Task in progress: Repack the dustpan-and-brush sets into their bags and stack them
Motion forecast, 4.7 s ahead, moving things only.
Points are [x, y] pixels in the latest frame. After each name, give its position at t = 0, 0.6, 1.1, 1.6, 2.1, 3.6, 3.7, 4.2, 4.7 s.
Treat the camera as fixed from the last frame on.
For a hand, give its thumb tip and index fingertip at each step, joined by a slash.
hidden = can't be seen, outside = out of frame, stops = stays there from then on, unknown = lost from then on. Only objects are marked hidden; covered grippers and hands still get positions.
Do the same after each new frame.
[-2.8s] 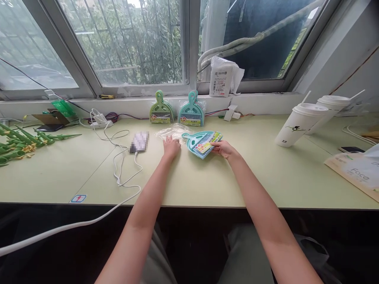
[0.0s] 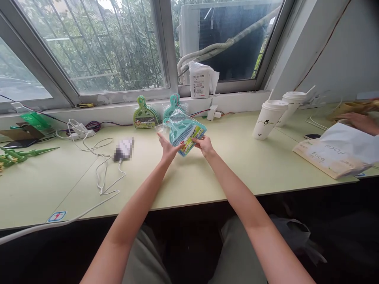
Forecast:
teal dustpan-and-brush set: [188, 134] [186, 133] [186, 132] [177, 135] [175, 138] [186, 128] stops
clear plastic bag: hidden [178, 127] [181, 128] [175, 130] [173, 133] [182, 125] stops
right hand: [190, 138]/[194, 136] [189, 139]/[193, 137] [190, 139]/[194, 137] [183, 142]/[186, 139] [180, 144]/[183, 141] [192, 134]/[194, 131] [192, 134]/[193, 131] [189, 137]/[193, 132] [188, 137]/[192, 132]

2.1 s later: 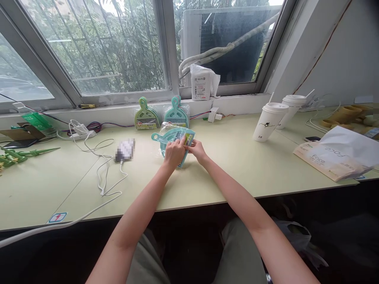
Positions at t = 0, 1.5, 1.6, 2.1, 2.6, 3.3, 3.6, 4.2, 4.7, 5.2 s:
teal dustpan-and-brush set: [176, 139] [187, 130] [187, 130] [187, 130] [187, 130] [182, 131] [185, 132] [175, 132] [182, 139] [182, 141]
clear plastic bag: [175, 134] [184, 126] [184, 126] [185, 127] [185, 127] [181, 128] [184, 129] [174, 130] [181, 137] [182, 139]
left hand: [182, 145]/[185, 137] [182, 140]/[179, 135] [181, 139]/[178, 135] [183, 139]/[180, 134] [182, 140]/[178, 133] [177, 139]/[173, 134] [180, 140]/[176, 134] [168, 139]/[168, 137] [176, 147]/[177, 145] [169, 139]/[177, 144]
right hand: [181, 146]/[184, 142] [193, 136]/[195, 133] [193, 135]/[194, 132] [190, 139]/[194, 133] [190, 138]/[194, 134] [193, 137]/[196, 137] [196, 137]/[197, 138] [198, 141]/[193, 129] [196, 138]/[195, 139] [194, 142]/[194, 141]

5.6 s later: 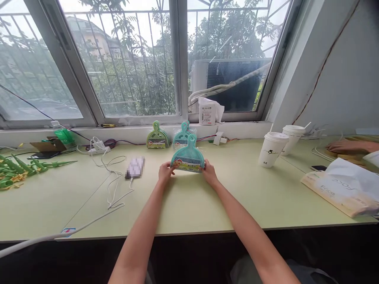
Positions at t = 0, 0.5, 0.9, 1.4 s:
teal dustpan-and-brush set: [188, 158] [168, 152] [157, 143] [156, 142]
clear plastic bag: [188, 156] [168, 150] [156, 142] [155, 141]
left hand: [179, 165]/[177, 166] [147, 161]/[147, 160] [151, 161]/[155, 162] [154, 162]/[158, 162]
right hand: [199, 168]/[200, 164] [179, 159]/[179, 156] [167, 150]/[168, 148] [165, 146]/[167, 143]

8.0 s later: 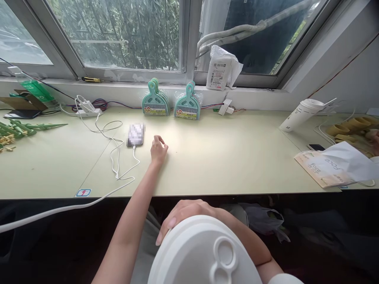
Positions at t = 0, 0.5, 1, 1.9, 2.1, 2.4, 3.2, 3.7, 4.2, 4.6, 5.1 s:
white lidded cup with straw: hidden hidden [242, 153] [282, 129] stops
teal dustpan: [188, 105] [188, 105] [188, 105] [188, 105] [188, 105] [188, 105] [187, 123] [184, 144] [187, 136] [190, 141] [202, 132]
small teal hand brush: [188, 104] [188, 104] [188, 104] [188, 104] [188, 104] [188, 104] [186, 121] [184, 141] [185, 134] [188, 139] [200, 129]
colorful paper label strip: [187, 114] [187, 114] [187, 114] [187, 114] [187, 114] [187, 114] [190, 132] [186, 152] [190, 144] [194, 145] [204, 137]
clear plastic bag: [189, 102] [189, 102] [189, 102] [189, 102] [189, 102] [189, 102] [187, 122] [185, 146] [186, 137] [167, 137] [159, 128]
left hand: [164, 145]/[162, 141] [165, 147]/[166, 141] [164, 146]/[167, 141] [162, 145]/[160, 137] [160, 140]/[158, 134] [161, 138]/[160, 132] [167, 128]/[171, 130] [178, 140]/[179, 135] [173, 135]/[177, 132] [155, 131]/[158, 130] [165, 133]/[154, 129]

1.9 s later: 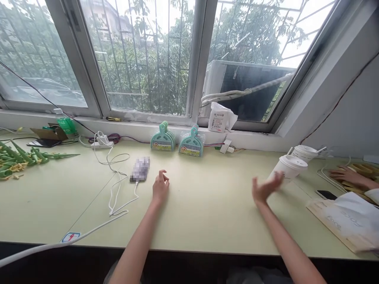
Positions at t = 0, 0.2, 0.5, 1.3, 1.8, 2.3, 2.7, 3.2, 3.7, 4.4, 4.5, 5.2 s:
teal dustpan: [191, 144] [191, 144] [191, 144] [193, 161] [190, 183] [193, 175] [196, 180] [207, 171] [202, 173] [199, 183] [200, 184] [199, 189]
small teal hand brush: [191, 143] [191, 143] [191, 143] [193, 158] [190, 179] [192, 173] [194, 178] [206, 168] [201, 171] [198, 181] stops
colorful paper label strip: [190, 151] [190, 151] [190, 151] [195, 169] [193, 193] [197, 184] [201, 185] [211, 177] [206, 180] [243, 183] stops
clear plastic bag: [192, 141] [192, 141] [192, 141] [193, 159] [192, 187] [195, 179] [175, 176] [169, 169] stops
left hand: [167, 181]/[167, 173] [166, 175]/[165, 170] [167, 173]/[167, 167] [174, 165]/[177, 166] [184, 178]/[184, 172] [180, 172]/[183, 169] [162, 167]/[165, 165] [172, 170]/[161, 164] [176, 168]/[175, 166] [190, 176]/[191, 177] [192, 177]/[193, 178] [191, 175]/[195, 171]
right hand: [255, 175]/[274, 169] [221, 170]/[224, 162] [201, 154]/[206, 147] [205, 157]/[206, 155] [201, 176]/[201, 174] [200, 179]/[204, 178] [204, 178]/[207, 175] [214, 175]/[217, 173] [209, 176]/[212, 174] [227, 170]/[218, 176] [216, 172]/[211, 177] [205, 175]/[203, 179]

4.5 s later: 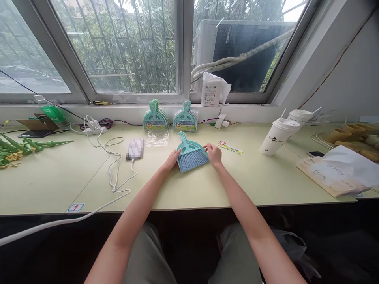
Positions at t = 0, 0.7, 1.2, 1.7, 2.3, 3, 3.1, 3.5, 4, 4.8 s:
teal dustpan: [191, 155] [190, 159] [188, 157] [183, 163] [184, 159] [201, 166] [201, 166] [201, 165] [202, 163] [202, 161]
small teal hand brush: [191, 152] [189, 153] [205, 148] [212, 158] [216, 160] [200, 163] [200, 164] [200, 162] [202, 162] [198, 159]
left hand: [183, 149]/[185, 151] [182, 147]/[187, 144] [180, 151]/[182, 146] [172, 151]/[173, 153] [169, 155]/[168, 158] [179, 157]/[184, 153] [178, 157]/[184, 154] [179, 158]/[186, 152] [181, 159]/[187, 158] [189, 154]/[188, 145]
right hand: [207, 143]/[203, 149] [196, 148]/[195, 152] [208, 140]/[203, 146] [212, 149]/[214, 150] [214, 152]/[217, 146] [192, 160]/[189, 155] [191, 160]/[188, 155] [193, 159]/[191, 155] [194, 158]/[193, 158] [194, 152]/[194, 148]

